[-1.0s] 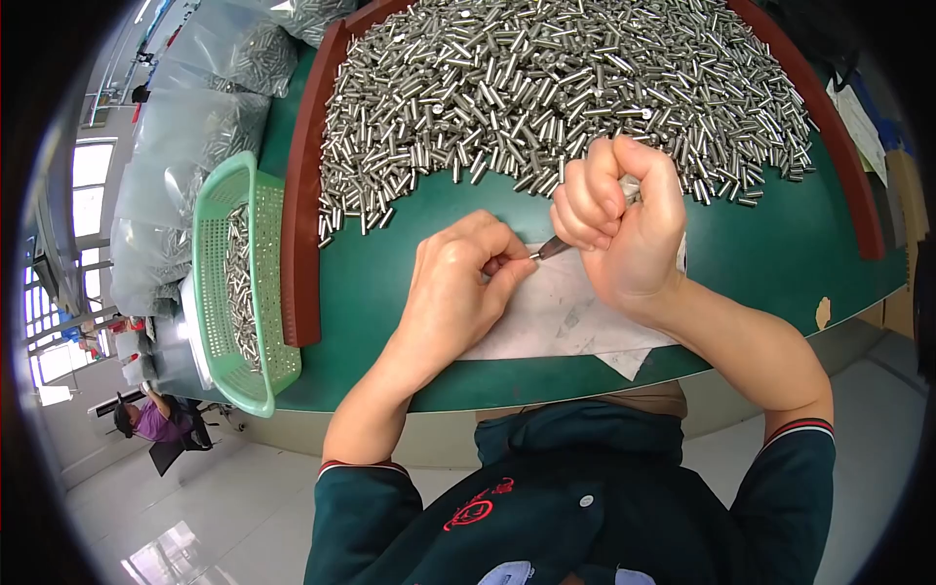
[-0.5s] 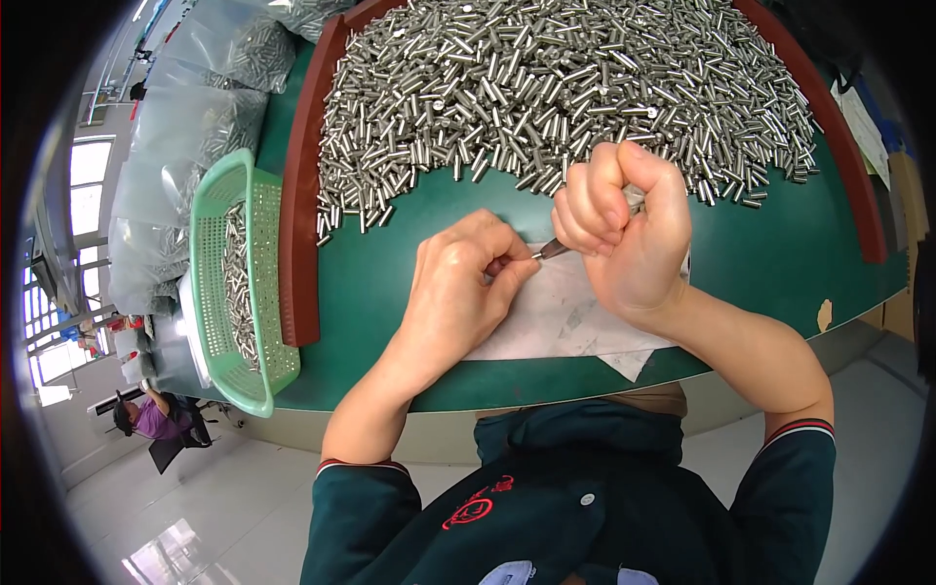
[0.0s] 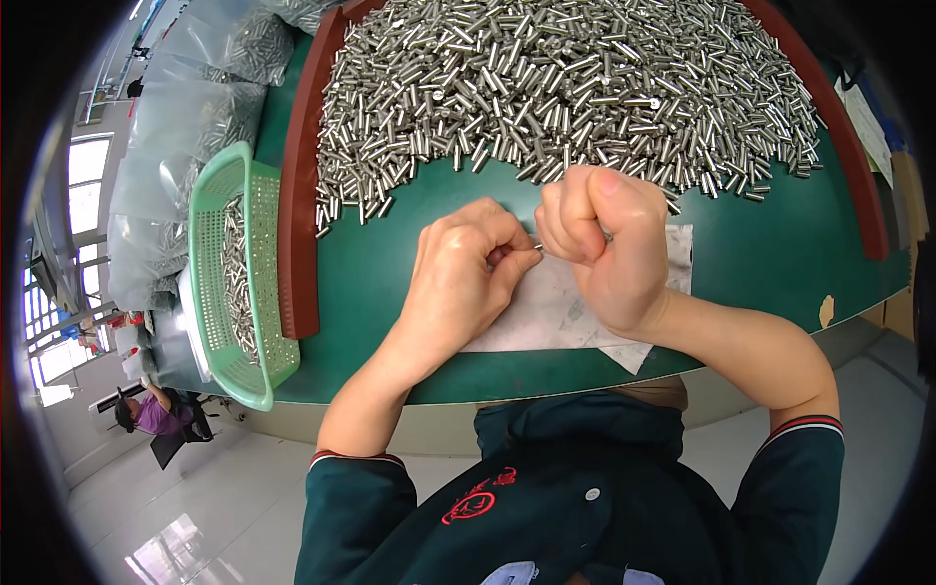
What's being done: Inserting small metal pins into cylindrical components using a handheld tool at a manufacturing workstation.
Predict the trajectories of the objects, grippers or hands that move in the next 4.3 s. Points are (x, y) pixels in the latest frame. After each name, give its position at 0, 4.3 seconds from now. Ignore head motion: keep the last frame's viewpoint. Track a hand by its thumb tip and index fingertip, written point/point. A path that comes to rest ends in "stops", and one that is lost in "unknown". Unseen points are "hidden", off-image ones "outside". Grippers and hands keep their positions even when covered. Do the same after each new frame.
handful of small metal cylinders: (535, 249) (432, 159)
left hand: (523, 255)/(513, 251) (448, 161)/(423, 151)
right hand: (587, 183)/(596, 246) (594, 161)/(607, 230)

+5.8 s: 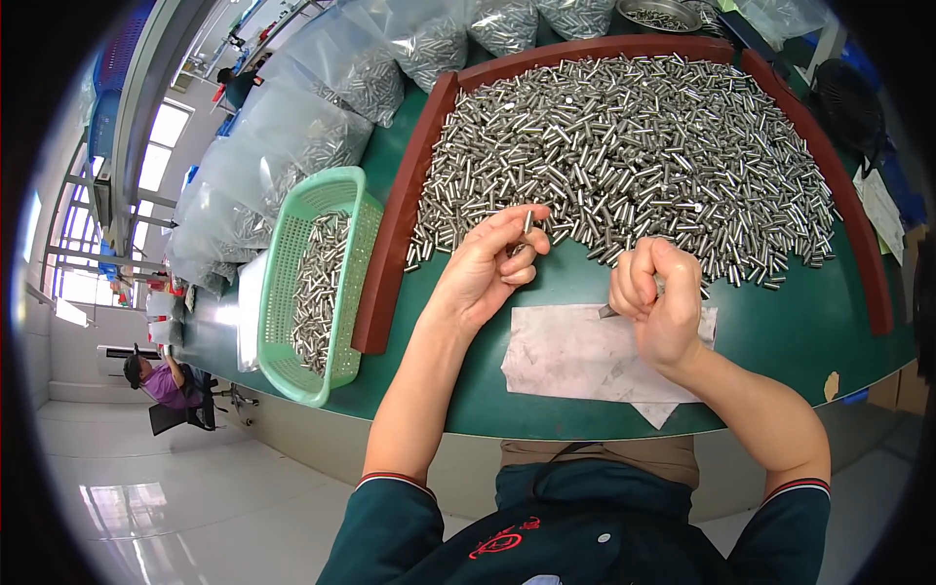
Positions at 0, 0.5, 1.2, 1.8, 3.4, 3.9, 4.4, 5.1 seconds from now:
handful of small metal cylinders: (525, 227) (525, 228) (516, 229) (509, 231) (534, 233) (515, 249) (514, 252) hidden
left hand: (519, 221)/(541, 212) (521, 224)/(542, 217) (561, 247)/(546, 242) (501, 209)/(510, 223) (530, 223)/(548, 222) (519, 219)/(546, 222) (506, 210)/(534, 234) (240, 300)/(259, 293)

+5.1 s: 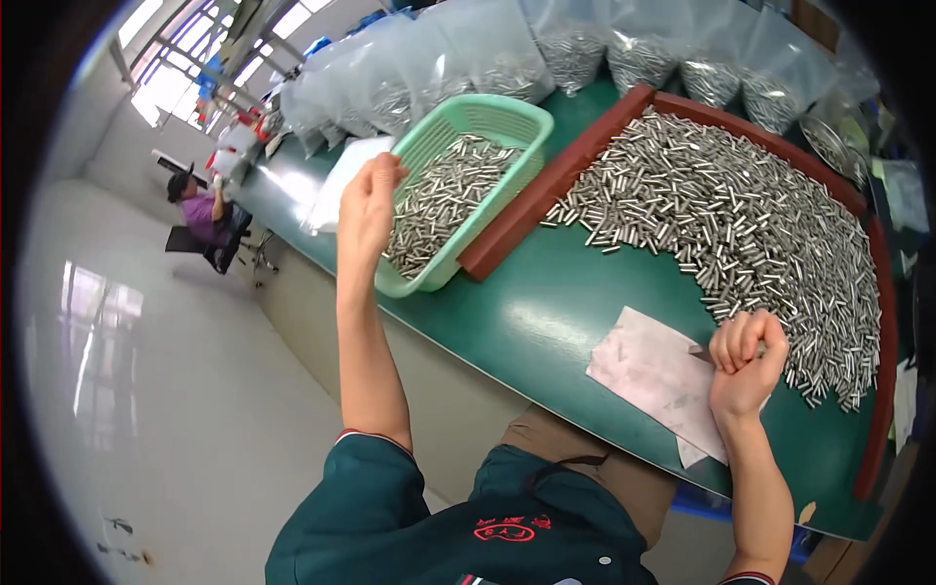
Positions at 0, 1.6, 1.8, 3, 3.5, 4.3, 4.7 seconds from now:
left hand: (379, 156)/(393, 164) (683, 270)/(686, 262) (679, 269)/(685, 261) (657, 274)/(653, 272) (660, 264)/(662, 257) unknown

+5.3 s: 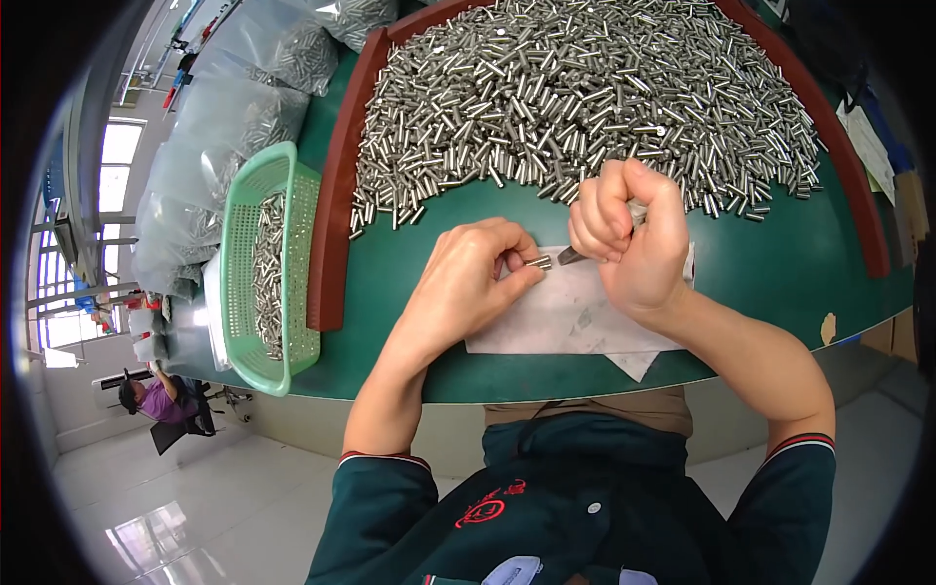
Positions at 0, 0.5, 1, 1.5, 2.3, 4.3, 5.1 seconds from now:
handful of small metal cylinders: (538, 262) (539, 263) (538, 263) (538, 264) (540, 266) hidden (495, 181)
left hand: (529, 276)/(520, 261) (532, 277)/(518, 262) (533, 276)/(516, 263) (528, 280)/(514, 267) (531, 276)/(520, 271) (499, 184)/(476, 186) (497, 188)/(495, 176)
right hand: (619, 167)/(622, 227) (614, 177)/(617, 236) (612, 179)/(615, 240) (593, 198)/(598, 258) (615, 174)/(617, 228) (604, 171)/(610, 235) unknown

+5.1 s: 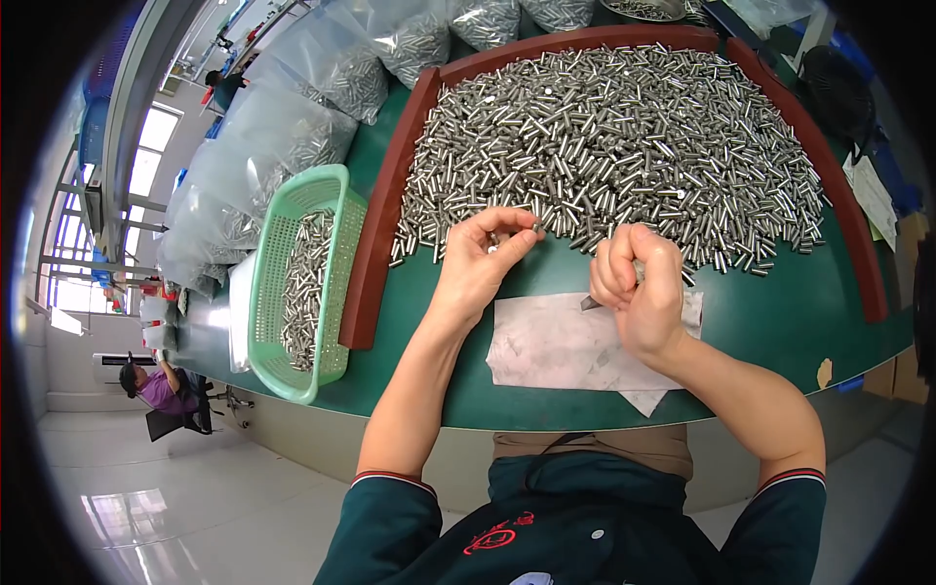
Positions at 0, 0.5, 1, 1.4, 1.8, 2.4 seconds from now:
handful of small metal cylinders: (532, 230) (520, 222) (479, 229) (484, 230) stops
left hand: (533, 236)/(532, 224) (508, 220)/(526, 215) (511, 218)/(502, 229) (518, 228)/(511, 222) (519, 219)/(520, 222) (471, 200)/(492, 219)

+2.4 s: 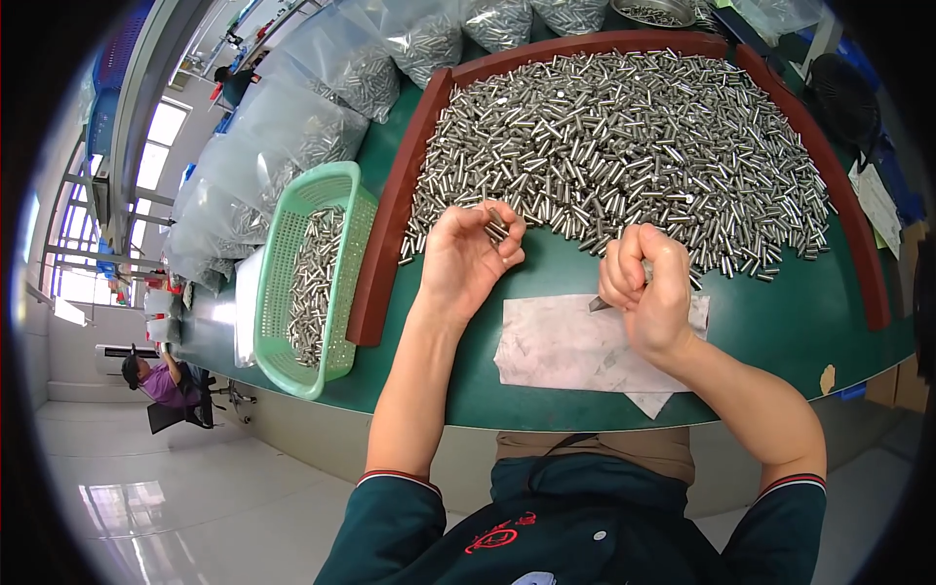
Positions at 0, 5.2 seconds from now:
handful of small metal cylinders: (496, 230) (475, 229)
left hand: (478, 201)/(499, 221) (506, 225)/(501, 229)

